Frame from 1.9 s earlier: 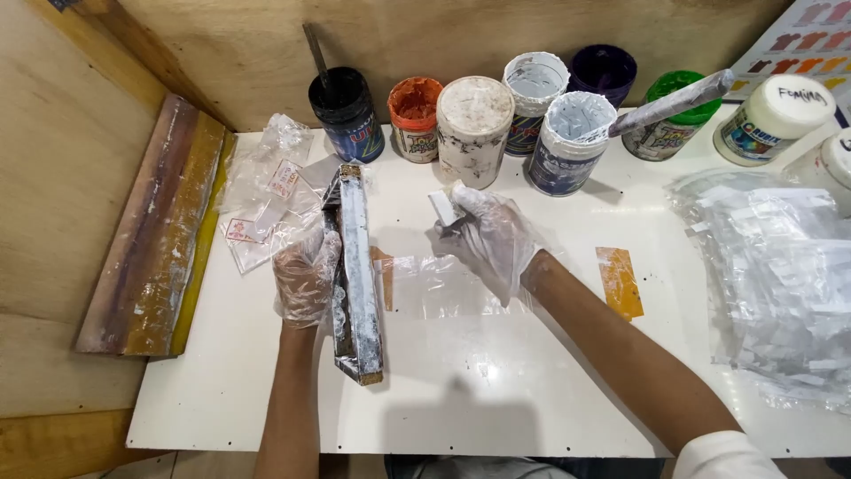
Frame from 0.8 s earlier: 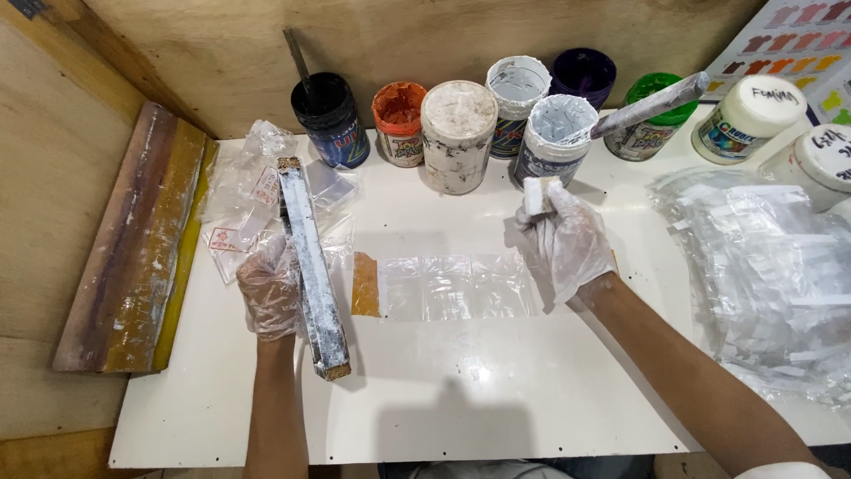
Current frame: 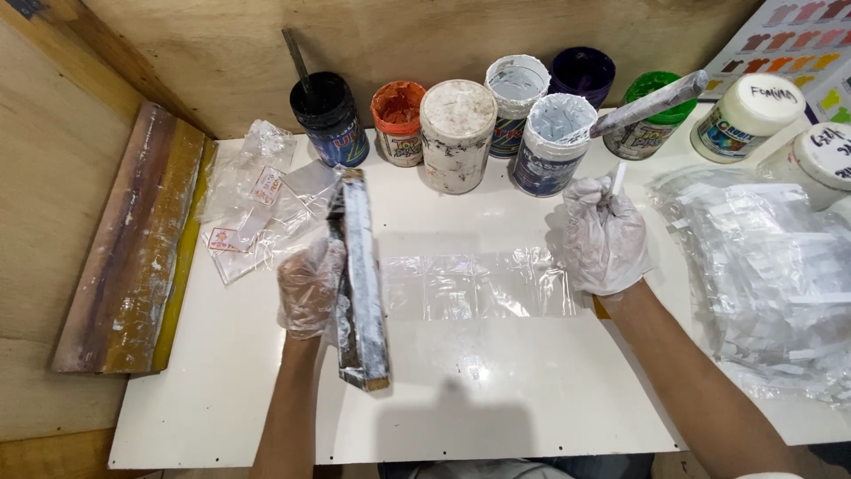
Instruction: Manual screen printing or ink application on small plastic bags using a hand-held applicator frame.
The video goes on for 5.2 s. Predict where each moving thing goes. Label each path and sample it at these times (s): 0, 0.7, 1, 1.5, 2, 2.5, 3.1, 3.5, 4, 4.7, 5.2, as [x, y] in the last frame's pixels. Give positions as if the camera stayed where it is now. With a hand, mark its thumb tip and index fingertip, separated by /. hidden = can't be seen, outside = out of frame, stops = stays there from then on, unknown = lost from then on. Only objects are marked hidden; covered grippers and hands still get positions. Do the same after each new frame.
small ink-stained screen printing frame: [358, 279] [386, 278] [428, 292] [425, 295] [432, 296] [378, 275] [429, 295] stops
small squeegee: [617, 181] [559, 189] [461, 195] [449, 221] [451, 220] [482, 196] [464, 218] [439, 232] [427, 253] [426, 261] [420, 256]
strip of small clear plastic bags: [484, 285] [494, 298] stops
left hand: [352, 248]/[345, 244] [347, 246]/[336, 257] [376, 249]/[363, 259] [377, 255]/[366, 263] [382, 261]/[372, 268] [348, 267]/[341, 274] [387, 270]/[379, 278] [394, 276]/[386, 282] [399, 278]/[385, 273] [391, 286]/[387, 262] [394, 282]/[393, 266]
right hand: [614, 184]/[611, 180] [574, 174]/[559, 192] [486, 188]/[487, 208] [478, 218]/[486, 216] [478, 230]/[471, 223] [490, 194]/[486, 203] [470, 225]/[455, 210] [437, 227]/[438, 237] [435, 244]/[440, 266] [451, 259]/[446, 263] [438, 251]/[437, 272]

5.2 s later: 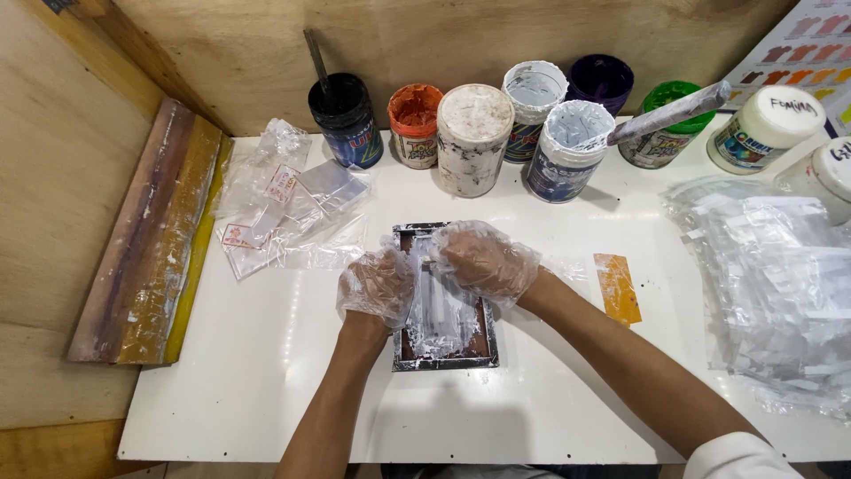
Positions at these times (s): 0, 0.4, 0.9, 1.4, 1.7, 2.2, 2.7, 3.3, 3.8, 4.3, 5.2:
small ink-stained screen printing frame: [443, 297] [444, 294] [443, 292] [435, 292] [441, 296] [436, 296] [440, 293] [364, 258] [356, 255] [375, 257] [396, 263]
small squeegee: [432, 258] [434, 261] [430, 281] [435, 334] [469, 244] [513, 212] [516, 211] [505, 219] [505, 231] [580, 198] [638, 186]
strip of small clear plastic bags: [512, 310] [512, 310] [512, 310] [512, 310] [512, 310] [512, 310] [512, 310] [512, 310] [489, 296] [496, 293] [502, 293]
left hand: [406, 284]/[405, 267] [408, 283]/[399, 262] [409, 281]/[392, 259] [397, 272]/[383, 268] [403, 287]/[394, 262] [396, 262]/[378, 245] [405, 272]/[388, 275] [335, 242]/[321, 240] [328, 240]/[316, 239] [353, 240]/[337, 239] [370, 252]/[353, 250]
right hand: [451, 254]/[448, 274] [459, 252]/[459, 257] [477, 282]/[473, 295] [451, 340]/[439, 345] [473, 243]/[469, 253] [519, 207]/[521, 218] [521, 210]/[520, 222] [518, 212]/[522, 224] [519, 215]/[523, 232] [566, 195]/[573, 208] [622, 186]/[623, 193]

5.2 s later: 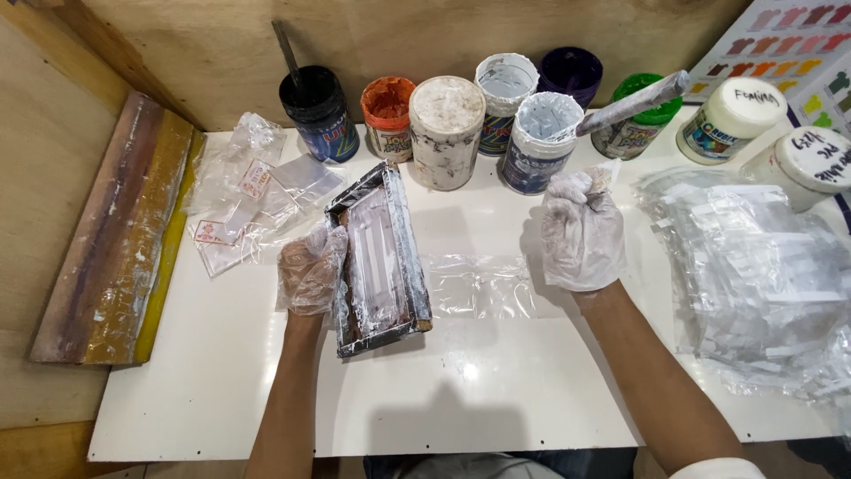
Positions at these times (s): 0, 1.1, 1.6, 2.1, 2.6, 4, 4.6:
small ink-stained screen printing frame: [376, 259] [324, 245] [328, 245] [331, 247] [331, 249] [467, 289] [467, 290]
small squeegee: [609, 178] [462, 242] [460, 242] [458, 240] [392, 269] [499, 227] [490, 231]
strip of small clear plastic bags: [476, 286] [460, 288] [461, 288] [460, 288] [526, 284] stops
left hand: [349, 248]/[332, 247] [295, 230]/[279, 234] [302, 224]/[286, 229] [299, 229]/[284, 231] [299, 232]/[284, 233] [422, 267]/[414, 259] [423, 283]/[415, 279]
right hand: [595, 179]/[596, 185] [470, 220]/[451, 236] [466, 221]/[452, 240] [466, 223]/[456, 240] [402, 293]/[404, 281] [519, 227]/[502, 214] [504, 250]/[507, 227]

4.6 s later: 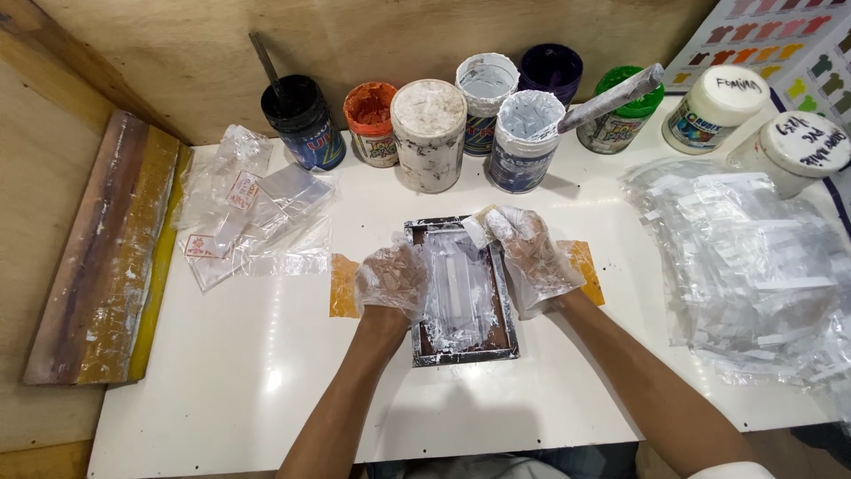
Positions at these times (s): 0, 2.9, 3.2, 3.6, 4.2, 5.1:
small ink-stained screen printing frame: [459, 290] [461, 288] [460, 290] [456, 281] [358, 235] [386, 243]
small squeegee: [477, 230] [516, 213] [515, 214] [515, 215] [535, 206] [590, 197]
left hand: [414, 285]/[407, 281] [408, 278]/[408, 277] [411, 271]/[409, 268] [406, 250]/[399, 246] [330, 220]/[317, 225] [350, 224]/[342, 225]
right hand: [492, 248]/[495, 225] [524, 206]/[529, 213] [521, 230]/[519, 215] [524, 212]/[523, 217] [553, 203]/[548, 218] [587, 193]/[583, 198]

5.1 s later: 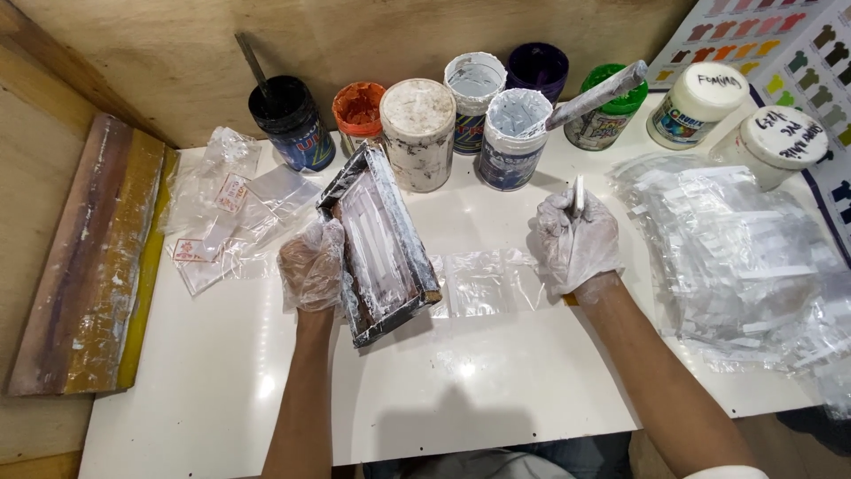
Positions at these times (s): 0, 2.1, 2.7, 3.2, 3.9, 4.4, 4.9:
small ink-stained screen printing frame: [378, 246] [506, 284] stops
small squeegee: [578, 197] [520, 216] [520, 261] [507, 244] [488, 260] [501, 300] [530, 264]
strip of small clear plastic bags: [468, 283] [389, 291] stops
left hand: [341, 228]/[332, 229] [472, 271]/[457, 263] [462, 267]/[453, 268] [468, 268]/[458, 271] [464, 267]/[457, 274] [462, 271]/[457, 273] [470, 271]/[461, 272]
right hand: [576, 192]/[572, 197] [515, 200]/[521, 218] [528, 254]/[541, 268] [513, 235]/[524, 239] [491, 269]/[499, 258] [507, 296]/[506, 304] [533, 262]/[523, 277]

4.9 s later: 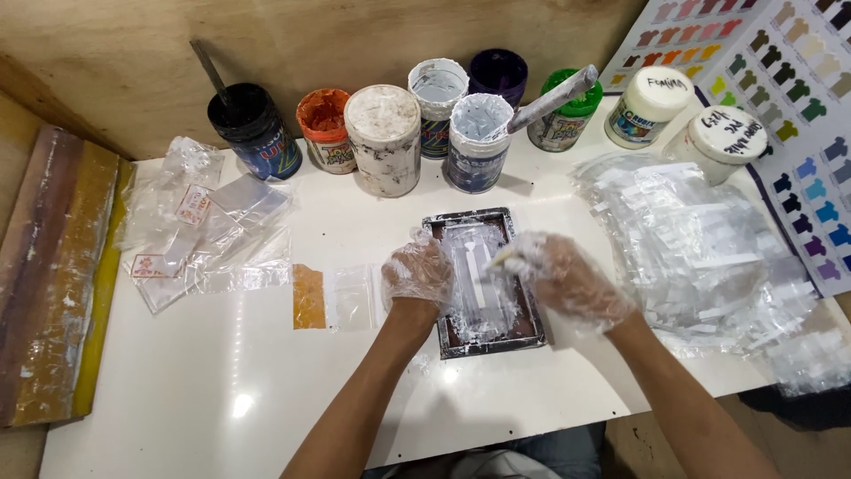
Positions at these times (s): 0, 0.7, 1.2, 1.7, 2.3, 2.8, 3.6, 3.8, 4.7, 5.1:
small ink-stained screen printing frame: [481, 282] [482, 280] [483, 282] [483, 282] [497, 268] [580, 242] [582, 264] [559, 277] [456, 400] [454, 400]
small squeegee: [500, 261] [488, 208] [489, 212] [489, 212] [515, 195] [590, 166] [590, 174] [559, 181] [374, 377] [371, 380]
strip of small clear plastic bags: [363, 297] [363, 297] [363, 297] [363, 297] [363, 297] [363, 297] [428, 286] [420, 283] stops
left hand: [443, 271]/[435, 273] [443, 276]/[440, 241] [405, 253]/[391, 236] [405, 272]/[385, 223] [408, 281]/[401, 225] [394, 272]/[396, 224] [390, 271]/[388, 225] [381, 244]/[370, 216] [338, 234]/[322, 206] [348, 248]/[335, 220]
right hand: [503, 258]/[494, 274] [499, 205]/[507, 198] [515, 211]/[503, 196] [497, 227]/[509, 232] [517, 227]/[529, 236] [597, 185]/[618, 194] [640, 187]/[610, 181] [612, 178]/[557, 175] [406, 348]/[412, 345] [402, 378]/[392, 338]

